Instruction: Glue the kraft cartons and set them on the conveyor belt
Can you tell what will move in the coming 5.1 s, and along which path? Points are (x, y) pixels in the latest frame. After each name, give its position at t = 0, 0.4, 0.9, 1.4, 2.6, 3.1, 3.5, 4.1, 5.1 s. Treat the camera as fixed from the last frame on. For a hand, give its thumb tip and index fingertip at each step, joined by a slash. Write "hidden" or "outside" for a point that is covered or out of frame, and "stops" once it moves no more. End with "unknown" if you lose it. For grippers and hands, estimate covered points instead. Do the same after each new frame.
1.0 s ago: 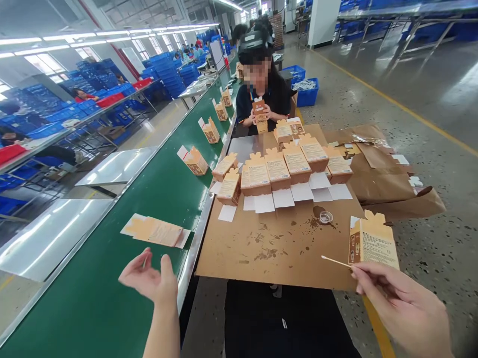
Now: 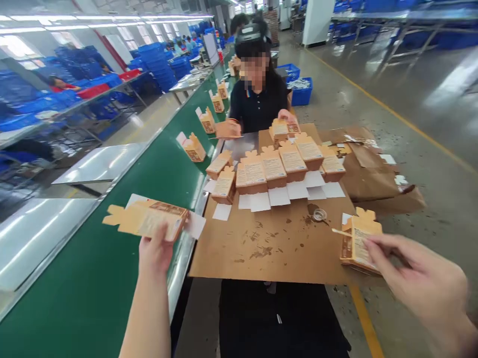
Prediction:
cotton glue swab: (344, 233) (328, 213) (327, 214) (276, 252) (297, 264) (330, 259) (328, 256) (327, 208) (271, 253)
printed kraft carton: (153, 219) (236, 231) (242, 227) (244, 229) hidden (193, 149) stops
printed kraft carton: (226, 129) (226, 129) (226, 129) (226, 129) (226, 129) (226, 129) (219, 162) (204, 229) (240, 225)
left hand: (171, 220)/(162, 211) (243, 232)/(237, 226) (253, 231)/(241, 226) (257, 236)/(239, 227) unknown
right hand: (367, 231)/(361, 236) (336, 212)/(336, 220) (331, 216)/(327, 222) (283, 251)/(279, 259) (313, 263)/(311, 274) (343, 264)/(341, 267) (347, 264)/(341, 268) (341, 210)/(336, 217) (277, 253)/(273, 261)

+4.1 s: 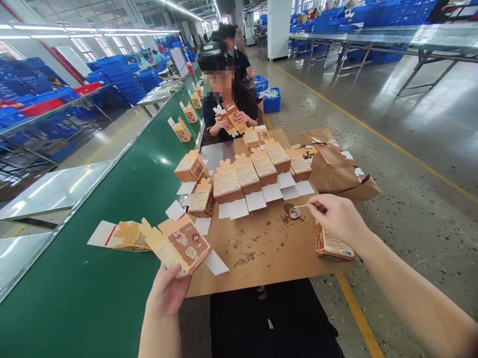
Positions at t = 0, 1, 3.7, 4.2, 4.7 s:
cotton glue swab: (300, 206) (255, 258) hidden hidden (312, 251)
printed kraft carton: (181, 246) (220, 236) (140, 224) (143, 217) (163, 165)
left hand: (181, 253)/(179, 238) (232, 248)/(221, 238) (164, 232)/(137, 226) (159, 226)/(126, 229) (206, 179)/(201, 187)
right hand: (311, 206)/(309, 213) (261, 257)/(258, 266) unknown

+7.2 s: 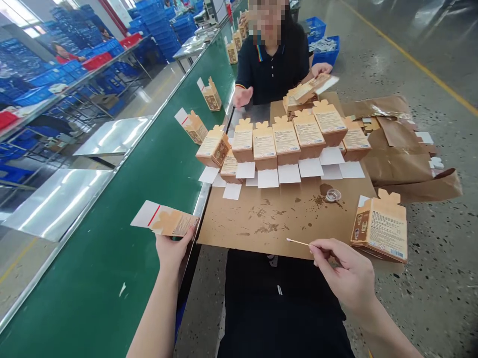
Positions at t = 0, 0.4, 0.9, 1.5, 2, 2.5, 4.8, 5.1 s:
cotton glue swab: (299, 242) (327, 236) (349, 205) (337, 194) (261, 235) (281, 233) (348, 201) (335, 194)
printed kraft carton: (172, 222) (208, 113) stops
printed kraft carton: (213, 147) (213, 147) (214, 145) (224, 209) (229, 208) (237, 222) (168, 180) (168, 180)
printed kraft carton: hidden (271, 62) (271, 62) (271, 62) (271, 62) (271, 62) (192, 141) (230, 200)
left hand: (192, 226)/(171, 222) (171, 226)/(130, 228) (215, 148)/(206, 150) (232, 221)/(227, 205) (243, 220)/(226, 208) (252, 232)/(228, 220) (195, 160)/(183, 157) (234, 216)/(227, 200)
right hand: (315, 244)/(311, 253) (346, 241)/(343, 247) (372, 209)/(364, 216) (345, 193)/(344, 203) (266, 235)/(262, 243) (294, 235)/(290, 243) (367, 205)/(358, 212) (341, 192)/(340, 202)

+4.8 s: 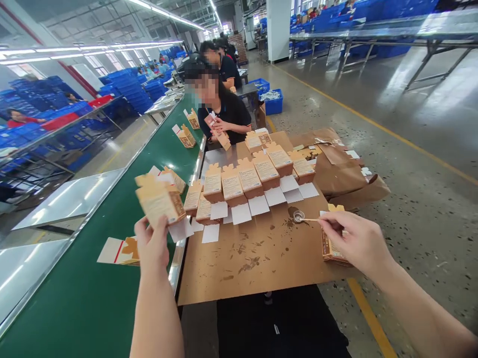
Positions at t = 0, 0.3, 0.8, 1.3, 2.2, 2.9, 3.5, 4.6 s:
cotton glue swab: (308, 220) (302, 214) (256, 259) (264, 258) (270, 263) (305, 241) (303, 214) (274, 260)
printed kraft carton: (161, 202) (202, 249) (222, 243) (227, 251) (125, 281) (126, 257) stops
printed kraft carton: (220, 131) (220, 131) (220, 131) (220, 131) (220, 131) (191, 197) (215, 251) (240, 253)
left hand: (168, 211)/(156, 209) (214, 260)/(207, 243) (238, 253)/(222, 242) (245, 263)/(224, 249) (156, 277)/(116, 289) (190, 195)/(185, 197) (229, 259)/(221, 242) (256, 263)/(233, 257)
right hand: (322, 221)/(318, 228) (306, 211)/(308, 220) (267, 256)/(264, 265) (275, 256)/(273, 267) (282, 260)/(281, 271) (321, 241)/(319, 250) (308, 210)/(309, 220) (286, 259)/(284, 269)

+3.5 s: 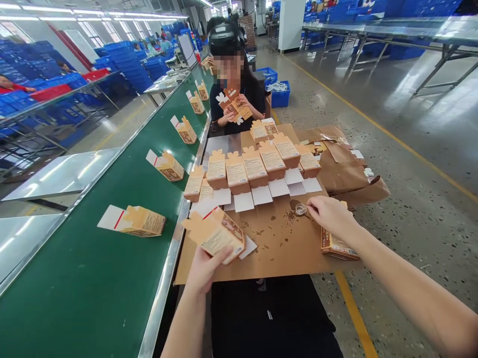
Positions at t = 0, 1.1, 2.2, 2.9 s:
cotton glue swab: (304, 207) (273, 249) (291, 242) (315, 234)
printed kraft carton: (217, 235) (240, 239) (130, 251) (162, 176)
left hand: (229, 244)/(220, 228) (253, 250)/(231, 243) (144, 267)/(104, 262) (194, 188)/(188, 192)
right hand: (309, 204)/(309, 213) (285, 248)/(282, 257) (307, 242)/(304, 250) (333, 236)/(330, 242)

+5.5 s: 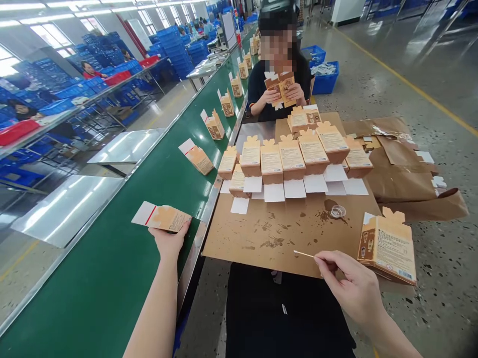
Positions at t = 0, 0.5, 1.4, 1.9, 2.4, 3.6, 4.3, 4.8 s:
cotton glue swab: (305, 255) (347, 248) (339, 212) (284, 250) (296, 247) (315, 242) (367, 233) (340, 211)
printed kraft carton: (168, 218) (192, 183) stops
printed kraft carton: (229, 161) (229, 161) (246, 222) (253, 219) (258, 230) (167, 223) (175, 198) (175, 198)
left hand: (189, 221)/(160, 222) (200, 181)/(194, 179) (248, 233)/(241, 221) (261, 231)/(249, 219) (268, 245)/(248, 228) (190, 228)/(158, 230) unknown
right hand: (320, 256)/(316, 266) (369, 259)/(365, 261) (346, 210)/(345, 221) (292, 250)/(288, 258) (309, 249)/(305, 259) (330, 246)/(327, 252) (394, 242)/(389, 244) (349, 210)/(345, 219)

